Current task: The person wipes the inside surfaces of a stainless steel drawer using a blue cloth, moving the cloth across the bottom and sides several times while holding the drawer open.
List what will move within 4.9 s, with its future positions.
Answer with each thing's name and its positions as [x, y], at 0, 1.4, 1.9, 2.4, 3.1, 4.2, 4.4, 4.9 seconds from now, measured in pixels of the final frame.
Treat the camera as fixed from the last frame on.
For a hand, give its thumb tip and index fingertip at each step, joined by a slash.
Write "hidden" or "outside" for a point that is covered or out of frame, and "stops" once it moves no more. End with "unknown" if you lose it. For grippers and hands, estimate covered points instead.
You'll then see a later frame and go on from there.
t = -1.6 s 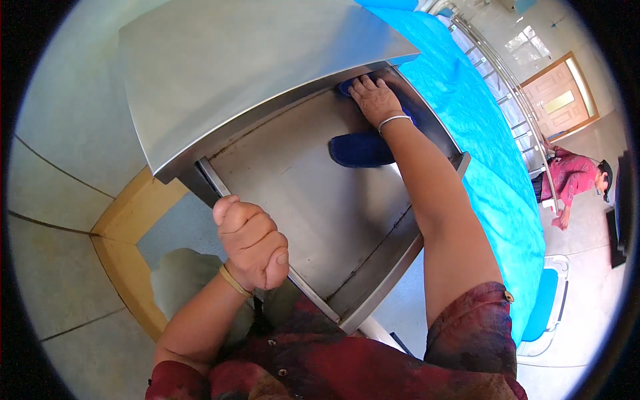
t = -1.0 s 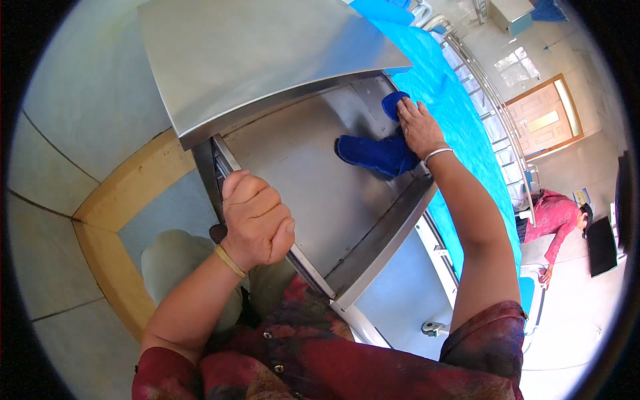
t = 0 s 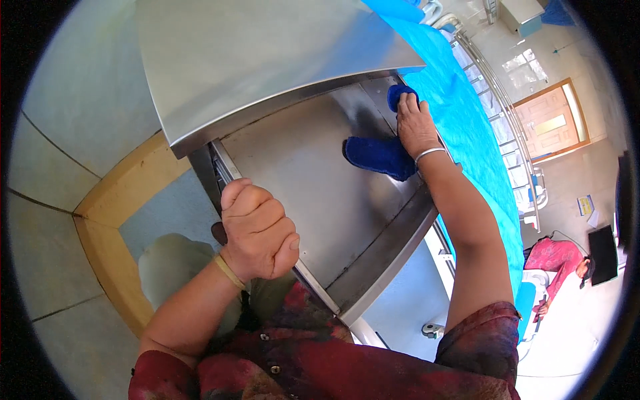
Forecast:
blue cloth: [388, 154] [392, 169] [390, 166] [387, 168] [385, 174] [376, 173] [380, 177] [359, 151]
left hand: [298, 240]/[283, 238] [308, 278]/[293, 275] [303, 279]/[289, 276] [296, 285]/[282, 282] [295, 293]/[281, 288] [293, 295]/[277, 293] [295, 297]/[279, 296] [301, 304]/[285, 300]
right hand: [401, 120]/[403, 108] [401, 129]/[402, 121] [396, 118]/[398, 113] [393, 123]/[395, 115] [396, 136]/[398, 130] [377, 109]/[379, 105] [384, 128]/[387, 125] [367, 87]/[360, 82]

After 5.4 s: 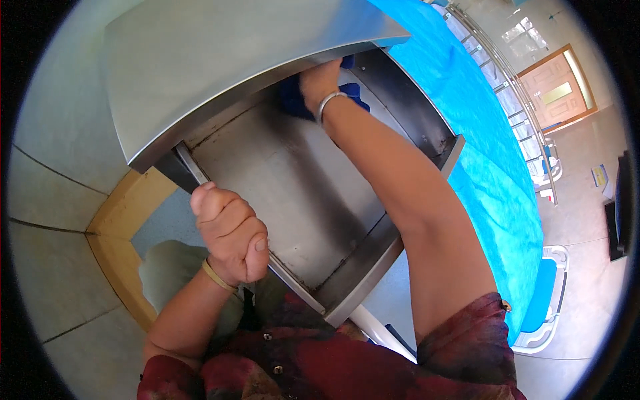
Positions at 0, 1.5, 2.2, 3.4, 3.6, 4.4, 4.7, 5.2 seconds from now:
blue cloth: [302, 100] [284, 128] [254, 124] [267, 158] [267, 158] [282, 152] [283, 135] [268, 129]
left hand: [269, 237]/[257, 237] [264, 236]/[251, 234] [257, 229]/[248, 235] [251, 213]/[237, 226] [262, 182]/[253, 177] [291, 104]/[288, 97] [295, 89]/[307, 78] [299, 67]/[305, 54]
right hand: [307, 54]/[325, 42] [227, 130]/[235, 99] [244, 97]/[262, 82] [420, 154]/[420, 153] [413, 168]/[412, 174] [416, 170]/[417, 179] [415, 174]/[419, 181] [411, 175]/[417, 181]

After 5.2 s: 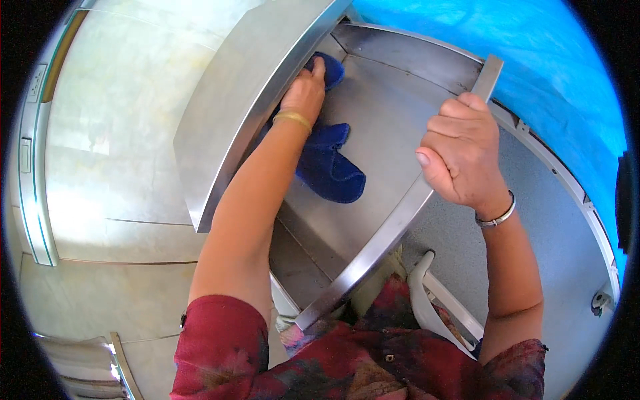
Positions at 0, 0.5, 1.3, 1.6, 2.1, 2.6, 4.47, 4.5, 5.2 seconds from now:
blue cloth: [322, 148] [320, 152] [314, 154] [317, 147] [314, 163] [322, 167] [353, 130] [354, 130] [367, 117]
left hand: [311, 83]/[308, 69] [292, 122]/[292, 104] [289, 132]/[289, 115] [317, 87]/[318, 60] [302, 142]/[302, 134] [304, 135]/[314, 135] [235, 144]/[231, 120] stops
right hand: [416, 155]/[440, 157] [420, 158]/[445, 160] [415, 155]/[443, 159] [412, 156]/[438, 158] [421, 152]/[444, 156] [422, 155]/[441, 157] [318, 87]/[316, 68] [320, 88]/[319, 69] [344, 56]/[348, 48]

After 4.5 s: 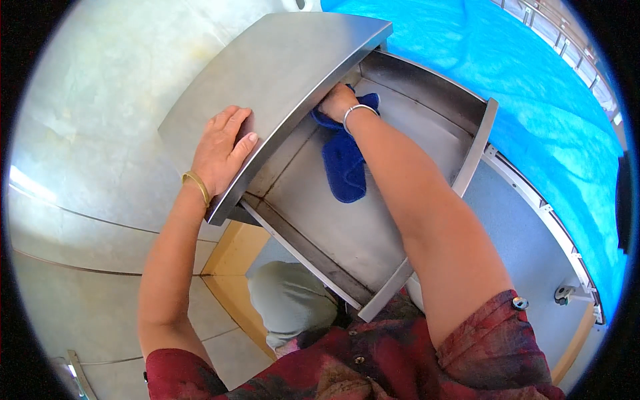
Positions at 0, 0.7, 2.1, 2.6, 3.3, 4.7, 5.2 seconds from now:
blue cloth: [342, 148] [354, 137] [338, 133] [367, 139] [354, 142] [353, 139] [357, 142]
left hand: [252, 136]/[246, 111] [256, 138]/[248, 115] [347, 275]/[330, 270] [354, 277]/[335, 274] [345, 281]/[327, 276] stops
right hand: [320, 103]/[319, 86] [346, 78]/[349, 71] [291, 160]/[294, 157] [349, 82]/[348, 81] [329, 95]/[331, 97] [335, 99]/[338, 97] [328, 102]/[331, 99]

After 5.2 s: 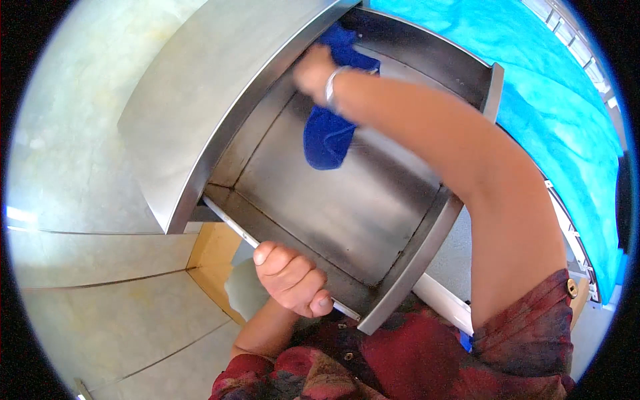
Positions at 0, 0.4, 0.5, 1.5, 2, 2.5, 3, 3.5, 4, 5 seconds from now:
blue cloth: [329, 117] [329, 82] [325, 88] [315, 80] [332, 106] [295, 135] [288, 159] [288, 139] [290, 140] [304, 155]
right hand: [292, 76]/[295, 72] [286, 89]/[293, 87] [282, 91]/[289, 91] [281, 117]/[286, 111] [304, 48]/[305, 52] [242, 179]/[242, 178] [234, 125]/[235, 107] [234, 175]/[237, 168] [251, 190]/[254, 188] [267, 133]/[272, 128]

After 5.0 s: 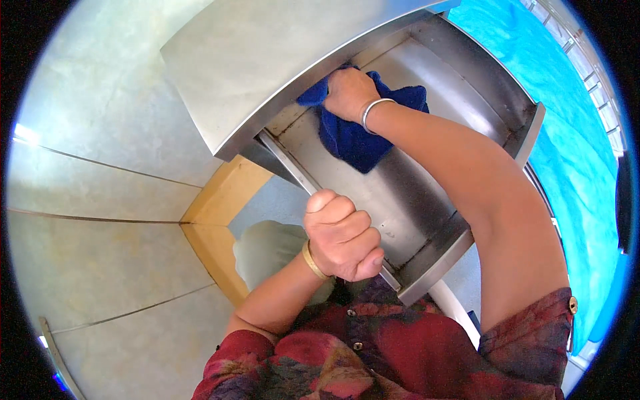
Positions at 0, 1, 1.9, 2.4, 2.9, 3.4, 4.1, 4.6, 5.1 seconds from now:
blue cloth: [358, 130] [355, 106] [369, 120] [371, 119] [363, 126] [354, 125] [359, 109] [342, 142] [364, 107]
right hand: [330, 98]/[335, 95] [308, 141]/[310, 142] [346, 93]/[355, 89] [352, 85]/[359, 85] [342, 93]/[347, 90] [331, 84]/[342, 84] [352, 72]/[358, 71] [316, 120]/[320, 119] [301, 147]/[306, 145]

